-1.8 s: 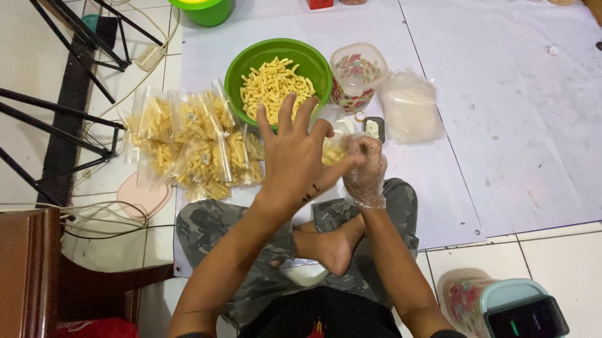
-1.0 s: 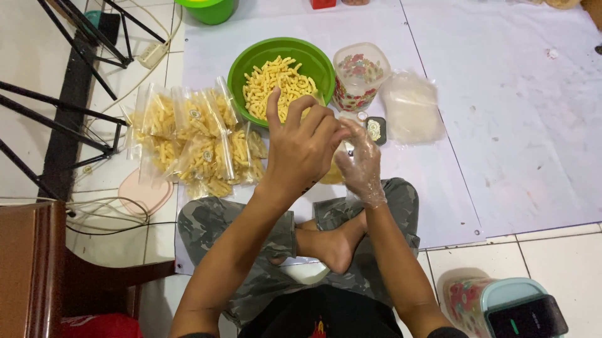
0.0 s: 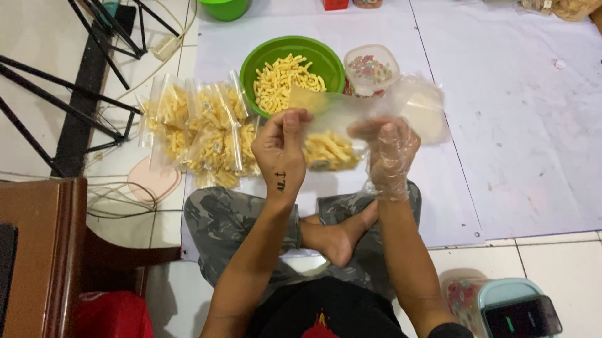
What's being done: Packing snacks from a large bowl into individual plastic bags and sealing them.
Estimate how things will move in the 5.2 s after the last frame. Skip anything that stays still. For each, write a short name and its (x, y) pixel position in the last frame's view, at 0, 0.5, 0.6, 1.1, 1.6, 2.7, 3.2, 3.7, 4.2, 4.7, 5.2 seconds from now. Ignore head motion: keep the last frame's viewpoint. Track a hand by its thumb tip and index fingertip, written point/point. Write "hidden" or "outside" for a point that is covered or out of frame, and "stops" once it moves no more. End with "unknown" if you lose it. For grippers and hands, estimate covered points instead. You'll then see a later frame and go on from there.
clear plastic bag of yellow snacks: (329, 139) (335, 159) (337, 163) (333, 177) (322, 144) (327, 141) (322, 138) (327, 143) stops
left hand: (292, 113)/(305, 110) (298, 133)/(308, 131) (307, 139)/(314, 138) (341, 160)/(340, 158) (296, 125)/(303, 123) (307, 121)/(310, 118) (294, 121)/(308, 122) (304, 124)/(315, 116) (306, 127)/(316, 118) (304, 119)/(317, 114) (310, 122)/(315, 116)
right hand: (386, 122)/(371, 122) (386, 126)/(370, 134) (383, 131)/(376, 126) (338, 150)/(339, 152) (366, 140)/(379, 96) (353, 119)/(356, 114) (361, 118)/(355, 122) (357, 123)/(357, 117) (358, 140)/(358, 127) (362, 127)/(363, 124) (357, 124)/(361, 115)

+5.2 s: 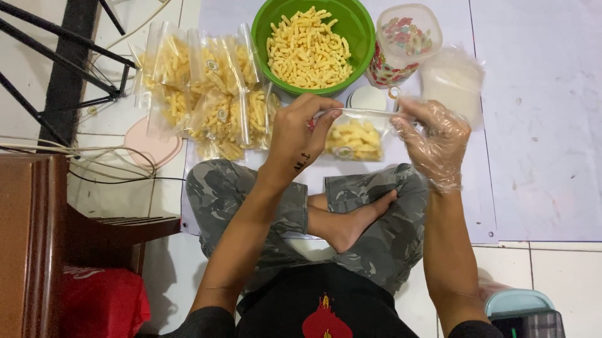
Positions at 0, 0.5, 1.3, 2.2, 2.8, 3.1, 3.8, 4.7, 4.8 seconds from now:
clear plastic bag of yellow snacks: (356, 137) (359, 138) (357, 145) (373, 154) (358, 160) (353, 161) (350, 154) stops
left hand: (336, 110)/(343, 103) (343, 112)/(351, 109) (347, 124)/(354, 122) (310, 113)/(308, 121) (306, 118)/(311, 123) (308, 128)/(309, 134) (304, 132)/(306, 137) (345, 127)/(339, 133) (344, 126)/(338, 132)
right hand: (393, 118)/(400, 107) (381, 124)/(377, 113) (376, 143)/(368, 122) (379, 146)/(388, 161) (367, 156)/(365, 156) (364, 157)/(360, 157) (362, 148)/(358, 149) (358, 137)/(350, 134) (360, 140)/(352, 135)

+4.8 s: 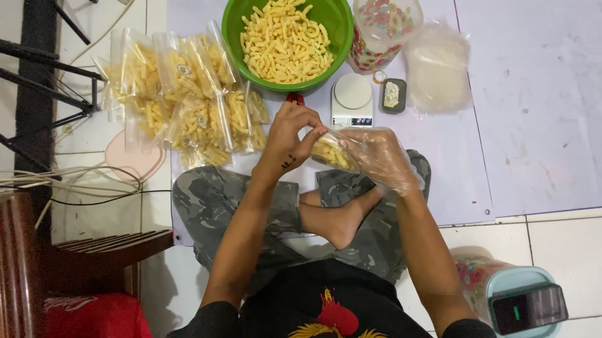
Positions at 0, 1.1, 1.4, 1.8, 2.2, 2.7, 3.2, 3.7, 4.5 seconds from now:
clear plastic bag of yellow snacks: (333, 151) (342, 156) (344, 151) (347, 158) (344, 159) (351, 161) (348, 162) (315, 147) (169, 73)
left hand: (325, 126)/(320, 133) (349, 137)/(327, 122) (345, 143)/(338, 146) (348, 141)/(342, 143) (348, 144)/(336, 138) (359, 143)/(347, 142) (350, 142)/(349, 138) (298, 145)/(293, 141) (173, 58)/(170, 67)
right hand: (343, 140)/(334, 136) (357, 146)/(349, 140) (365, 138)/(355, 134) (361, 145)/(354, 140) (367, 143)/(357, 139) (365, 147)/(357, 143) (362, 151)/(359, 144) (338, 150)/(345, 130) (333, 150)/(331, 135)

